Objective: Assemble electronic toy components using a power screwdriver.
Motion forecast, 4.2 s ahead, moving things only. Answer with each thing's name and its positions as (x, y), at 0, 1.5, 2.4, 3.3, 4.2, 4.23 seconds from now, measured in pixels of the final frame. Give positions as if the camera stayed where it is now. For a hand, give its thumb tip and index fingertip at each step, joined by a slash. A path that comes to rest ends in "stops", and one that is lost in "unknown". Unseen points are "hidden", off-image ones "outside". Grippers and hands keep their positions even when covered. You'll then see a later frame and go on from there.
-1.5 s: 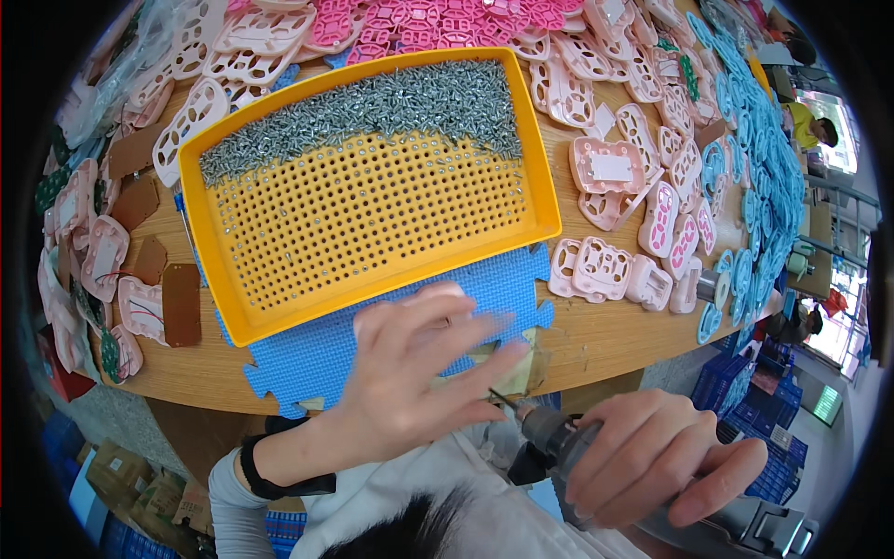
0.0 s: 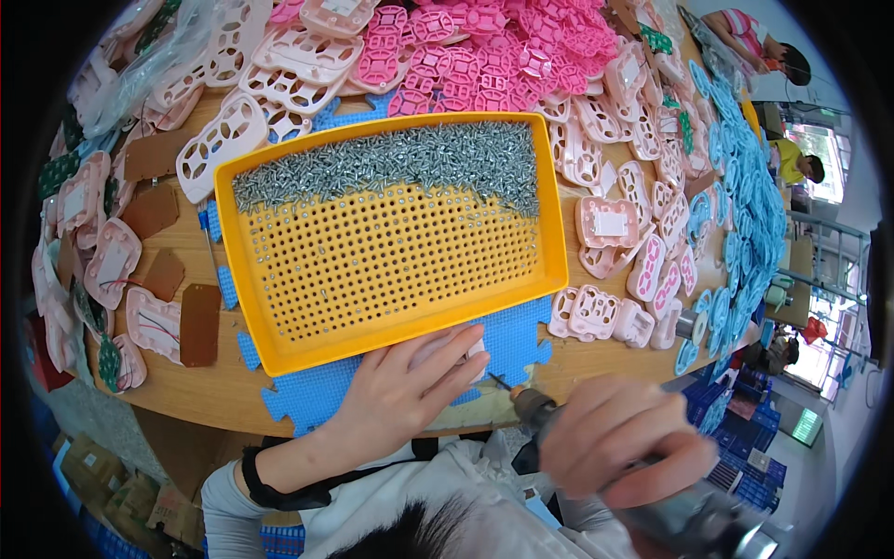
gray power screwdriver: (636, 482) (613, 480) (477, 531) outside (716, 375) (716, 375)
pink toy controller: (450, 352) (433, 360) (438, 357) (449, 357) (412, 386) (412, 386)
left hand: (442, 389)/(473, 355) (440, 439)/(457, 411) (416, 411)/(434, 360) (425, 397)/(444, 353) (369, 396)/(370, 351) (369, 398)/(370, 353)
right hand: (623, 523)/(598, 498) outside/(702, 474) (484, 553)/(505, 530) outside/(417, 522) (626, 357)/(664, 309) (632, 365)/(673, 329)

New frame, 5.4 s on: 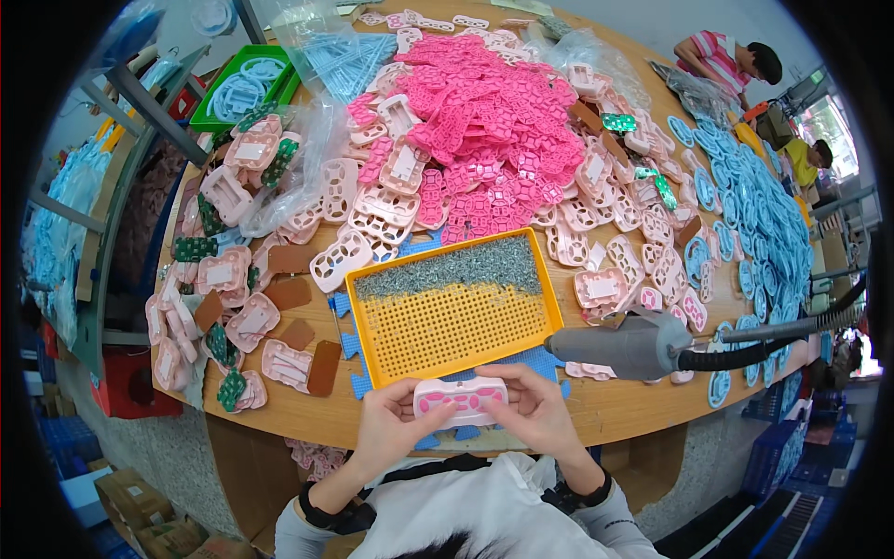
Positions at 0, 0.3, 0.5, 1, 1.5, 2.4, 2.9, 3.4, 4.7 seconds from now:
yellow perforated screw tray: (453, 310) (453, 310) (453, 310) (453, 310) (456, 306) (334, 448) (433, 413) (401, 421) (436, 436)
pink toy controller: (461, 401) (458, 401) (448, 401) (315, 482) hidden hidden hidden hidden hidden
left hand: (450, 409)/(443, 387) (441, 402)/(441, 385) (418, 394)/(422, 387) (312, 477)/(300, 454) (375, 342)/(353, 315) (257, 501)/(246, 474) (325, 449)/(317, 424) (321, 454)/(302, 426) (334, 479)/(310, 446)
right hand: (485, 408)/(479, 371) (480, 396)/(476, 370) (460, 401)/(464, 371) (547, 410)/(537, 389) (612, 329)/(567, 306) (446, 429)/(432, 394) (532, 410)/(528, 380) (523, 414)/(518, 384) (534, 410)/(523, 384)

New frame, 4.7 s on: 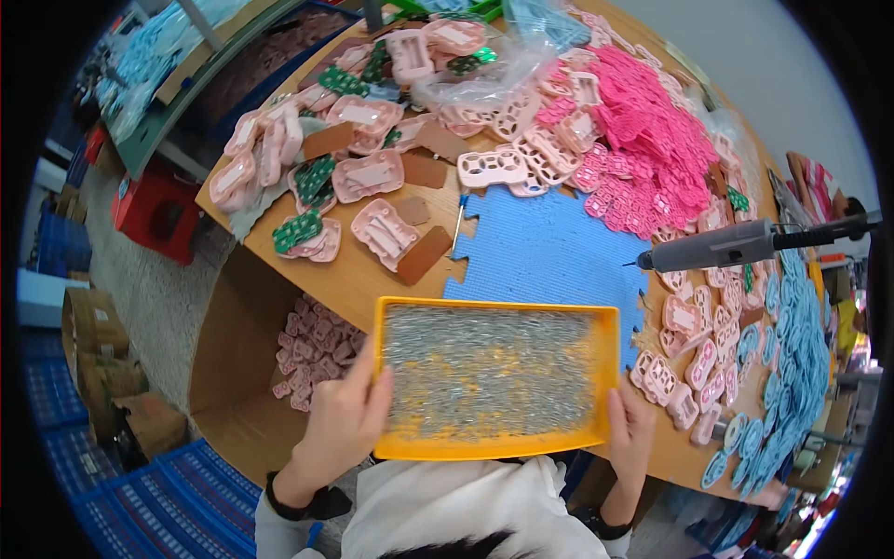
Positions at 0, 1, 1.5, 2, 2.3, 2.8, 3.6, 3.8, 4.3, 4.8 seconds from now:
yellow perforated screw tray: (496, 379) (533, 358) (483, 365) (525, 366) (528, 378) (473, 355) (463, 352) (503, 369) (498, 372) (464, 356)
left hand: (371, 375)/(364, 326) (419, 377)/(396, 334) (369, 355)/(354, 305) (422, 348)/(420, 296) (421, 352)/(418, 303) (370, 339)/(372, 300) (353, 333)/(350, 292) (395, 349)/(397, 306) (384, 352)/(383, 314) (351, 344)/(341, 301)
right hand: (599, 392)/(599, 364) (641, 387)/(645, 364) (612, 394)/(617, 366) (616, 394)/(621, 371) (618, 400)/(613, 389) (600, 392)/(604, 364) (591, 396)/(600, 366) (610, 405)/(625, 376) (607, 413)/(617, 385) (580, 400)/(591, 373)

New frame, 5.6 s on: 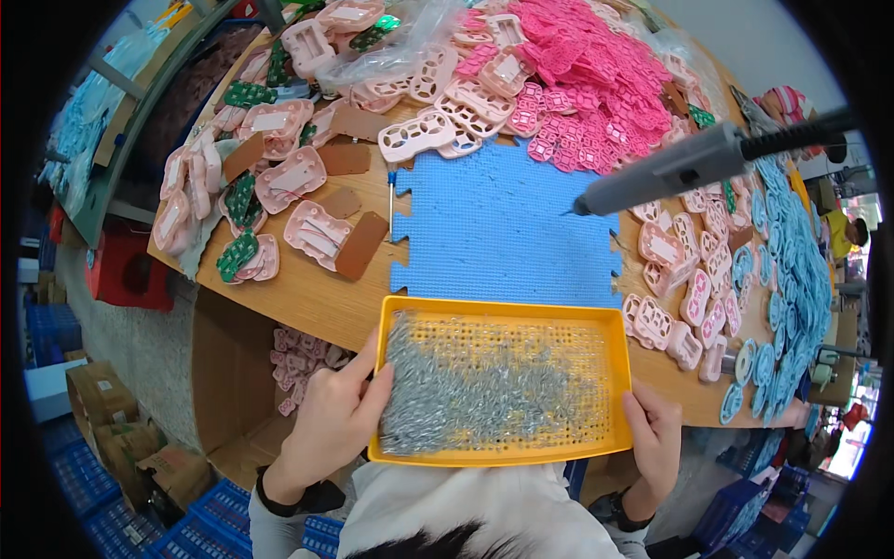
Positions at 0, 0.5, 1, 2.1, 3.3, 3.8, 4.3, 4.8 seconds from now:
yellow perforated screw tray: (501, 382) (443, 355) (480, 357) (429, 355) (444, 329) (380, 316) (329, 306) (493, 237)
gray power screwdriver: (662, 170) (662, 170) (662, 170) (662, 170) (662, 170) (662, 170) (683, 261) (726, 362)
left hand: (374, 377)/(373, 331) (318, 360)/(308, 315) (347, 361)/(341, 318) (301, 369)/(288, 328) (303, 337)/(294, 304) (235, 246)/(238, 252) (354, 155)/(375, 142) (578, 232)/(584, 227)
right hand: (617, 394)/(612, 370) (580, 364)/(580, 333) (599, 364)/(605, 330) (575, 375)/(579, 339) (580, 356)/(592, 319) (643, 289)/(705, 256) (650, 257)/(672, 209) (722, 362)/(709, 309)

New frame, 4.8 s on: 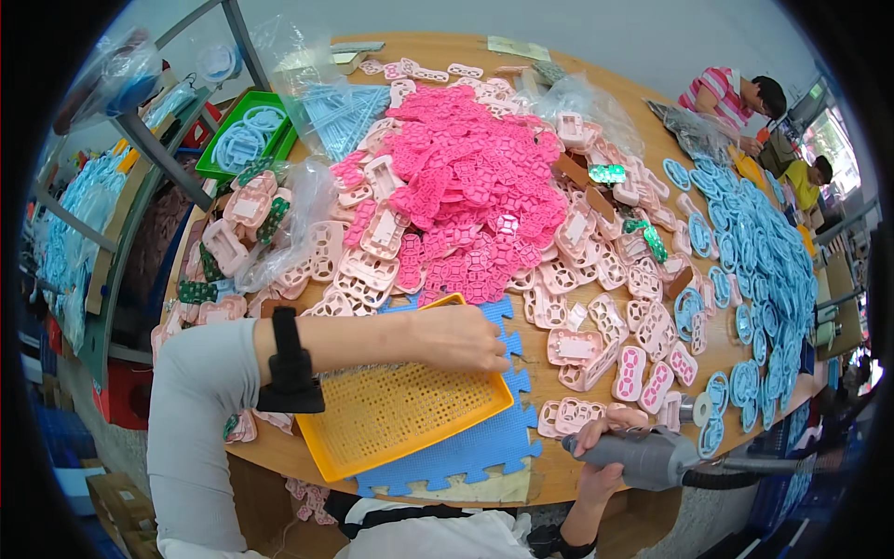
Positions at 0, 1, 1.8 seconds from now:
yellow perforated screw tray: (402, 391) (425, 375) (433, 375)
gray power screwdriver: (636, 457) (623, 451) (595, 453)
left hand: (478, 367)/(484, 360) (507, 367)/(507, 360) (510, 364)/(511, 358)
right hand: (614, 471)/(615, 409) (600, 470)/(585, 409) (557, 479)/(546, 414)

